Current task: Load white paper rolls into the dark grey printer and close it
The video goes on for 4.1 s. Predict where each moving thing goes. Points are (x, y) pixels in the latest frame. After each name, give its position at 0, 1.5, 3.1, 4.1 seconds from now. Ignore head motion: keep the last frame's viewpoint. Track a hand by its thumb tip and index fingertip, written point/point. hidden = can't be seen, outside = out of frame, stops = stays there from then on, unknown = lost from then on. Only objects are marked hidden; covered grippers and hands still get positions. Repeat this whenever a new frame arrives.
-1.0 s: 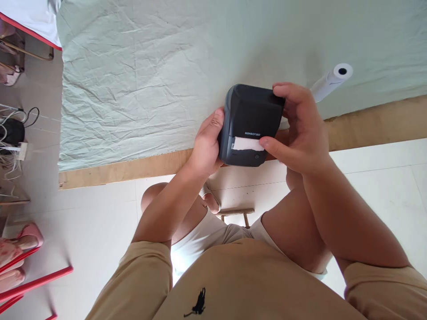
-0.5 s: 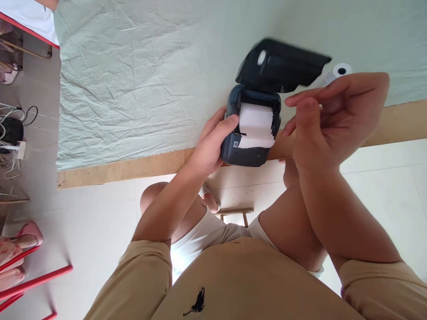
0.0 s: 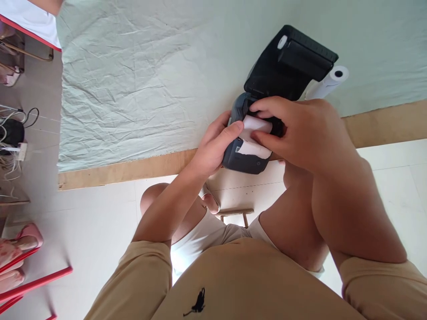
dark grey portable printer: (257, 111) (252, 113) (250, 127) (249, 126)
white paper roll with wide core: (256, 132) (287, 103) stops
white paper roll with narrow core: (330, 84) (325, 87) (251, 144) (247, 146)
left hand: (246, 110)/(247, 123) (231, 107)/(241, 117) (246, 140)/(232, 95) (207, 95)/(241, 110)
right hand: (258, 132)/(250, 114) (309, 111)/(319, 68) (245, 130)/(258, 93) (250, 139)/(272, 93)

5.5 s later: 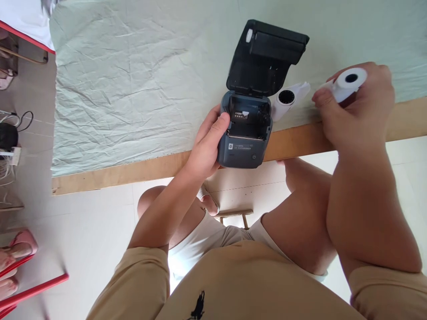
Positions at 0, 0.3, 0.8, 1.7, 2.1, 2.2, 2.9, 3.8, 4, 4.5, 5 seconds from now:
dark grey portable printer: (250, 112) (248, 113) (249, 112) (249, 112) (248, 113) (248, 113) (247, 108) (246, 128) (245, 127) (246, 125) (247, 123)
white paper roll with wide core: (283, 102) (283, 102) (281, 110) (291, 101) (287, 103) (274, 105) (243, 125) (244, 148) (243, 146) (245, 145) (246, 142)
white paper roll with narrow core: (343, 86) (326, 92) stops
left hand: (222, 104)/(237, 111) (225, 105)/(237, 110) (223, 104)/(237, 110) (227, 107)/(237, 111) (227, 107)/(237, 113) (230, 108)/(237, 114) (243, 122)/(234, 101) (237, 114)/(236, 109) (237, 111)/(238, 111) (212, 99)/(234, 108) (208, 97)/(233, 119)
right hand: (288, 98)/(300, 72) (307, 102)/(333, 66) (267, 124)/(270, 101) (278, 112)/(297, 73) (270, 123)/(279, 86) (258, 131)/(263, 98) (243, 142)/(240, 146) (254, 134)/(258, 93) (246, 134)/(254, 95) (259, 136)/(262, 90) (254, 135)/(278, 95)

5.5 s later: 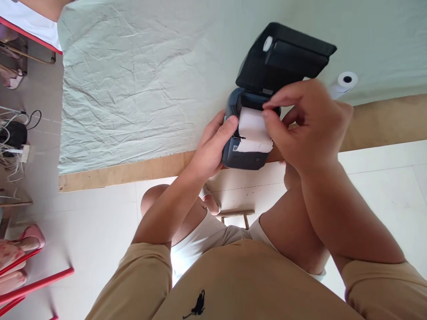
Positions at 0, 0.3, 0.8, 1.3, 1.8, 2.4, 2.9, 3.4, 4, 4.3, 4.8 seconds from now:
dark grey portable printer: (257, 108) (255, 111) (252, 112) (253, 110) (252, 111) (251, 106) (252, 110) (249, 128) (247, 125) (248, 126) (252, 106)
white paper roll with wide core: (254, 125) (253, 132) (309, 99) (285, 99) stops
white paper roll with narrow core: (342, 86) (342, 86) (342, 86) (342, 86) (320, 92) (248, 119) (249, 133) (251, 150) (248, 146) (245, 146) (249, 126)
left hand: (237, 107)/(243, 123) (241, 110)/(243, 126) (228, 106)/(237, 124) (226, 106)/(240, 119) (224, 104)/(238, 122) (242, 110)/(242, 117) (254, 139)/(241, 106) (248, 139)/(237, 108) (219, 99)/(239, 114) (220, 103)/(230, 125) (230, 104)/(240, 120)
right hand: (269, 110)/(270, 111) (257, 136)/(248, 115) (275, 107)/(291, 100) (327, 99)/(353, 64) (302, 109)/(319, 70) (265, 114)/(256, 124) (289, 124)/(298, 88) (261, 123)/(288, 140) (254, 126)/(280, 139) (250, 148)/(276, 131) (263, 106)/(267, 111)

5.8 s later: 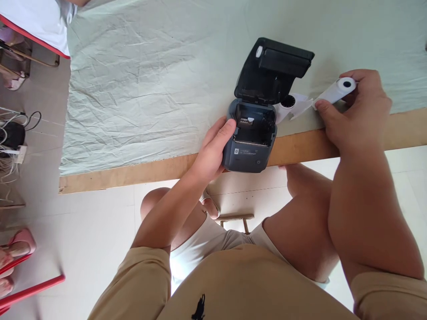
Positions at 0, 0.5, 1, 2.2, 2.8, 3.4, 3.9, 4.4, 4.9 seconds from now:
dark grey portable printer: (254, 117) (255, 118) (253, 114) (255, 115) (252, 133) (251, 132) (254, 114) (254, 116) (253, 118)
white paper roll with wide core: (285, 108) (287, 107) (261, 120) (254, 133) (251, 151) (249, 149) (255, 129) (331, 91) (288, 108)
left hand: (227, 109)/(244, 126) (226, 108)/(243, 127) (242, 114)/(246, 121) (257, 140)/(240, 106) (248, 122)/(242, 120) (226, 109)/(236, 124) (241, 110)/(247, 119) (233, 109)/(246, 120) (236, 112)/(246, 120)
right hand: (318, 110)/(335, 80) (273, 120)/(284, 89) (259, 127)/(260, 116) (240, 143)/(237, 113) (254, 136)/(261, 101) (256, 146)/(266, 102) (271, 112)/(273, 114) (308, 97)/(290, 87) (273, 124)/(288, 91)

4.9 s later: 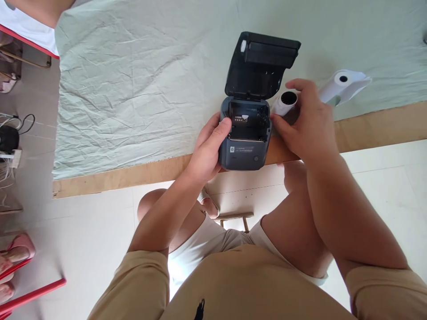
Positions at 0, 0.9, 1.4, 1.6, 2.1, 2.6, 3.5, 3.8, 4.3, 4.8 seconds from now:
dark grey portable printer: (248, 116) (248, 122) (249, 111) (250, 113) (248, 131) (247, 128) (253, 113) (251, 116) stops
white paper roll with narrow core: (335, 87) (258, 108) (243, 128) (250, 132) (247, 152) (247, 147) (252, 133) hidden (337, 89) (340, 89)
left hand: (230, 110)/(241, 118) (236, 111)/(239, 118) (250, 128)/(242, 117) (250, 134)/(234, 104) (243, 134)/(237, 112) (214, 103)/(238, 114) (238, 111)/(244, 126) (226, 108)/(242, 122) stops
right hand: (270, 122)/(285, 87) (259, 121)/(251, 106) (246, 141)/(246, 148) (281, 121)/(287, 90) (254, 137)/(268, 102) (255, 138)/(267, 97) (251, 134)/(247, 119) (372, 77)/(344, 59) (312, 99)/(333, 71) (267, 119)/(284, 85)

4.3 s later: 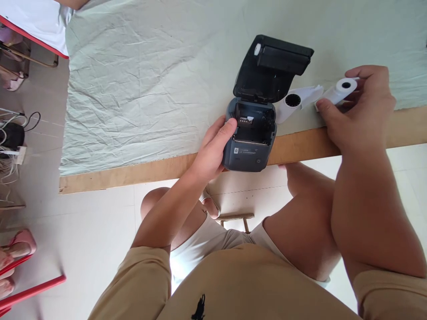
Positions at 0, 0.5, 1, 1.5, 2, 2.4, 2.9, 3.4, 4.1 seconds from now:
dark grey portable printer: (254, 116) (253, 116) (254, 116) (254, 117) (254, 117) (255, 111) (254, 111) (252, 113) (252, 132)
white paper roll with wide core: (289, 106) (288, 106) (289, 110) (288, 110) (319, 96) (252, 123) (249, 122) (249, 131) (251, 150)
left hand: (229, 110)/(244, 123) (227, 109)/(244, 124) (233, 110)/(245, 123) (231, 112)/(241, 127) (240, 113)/(245, 121) (241, 115)/(244, 122) (240, 115)/(245, 123) (249, 129)/(233, 99) (246, 125)/(243, 114)
right hand: (313, 101)/(335, 74) (269, 120)/(286, 88) (270, 123)/(277, 95) (275, 125)/(282, 88) (292, 121)/(321, 74) (268, 114)/(259, 129) (262, 120)/(250, 114) (254, 147)/(252, 150) (252, 136)/(254, 101)

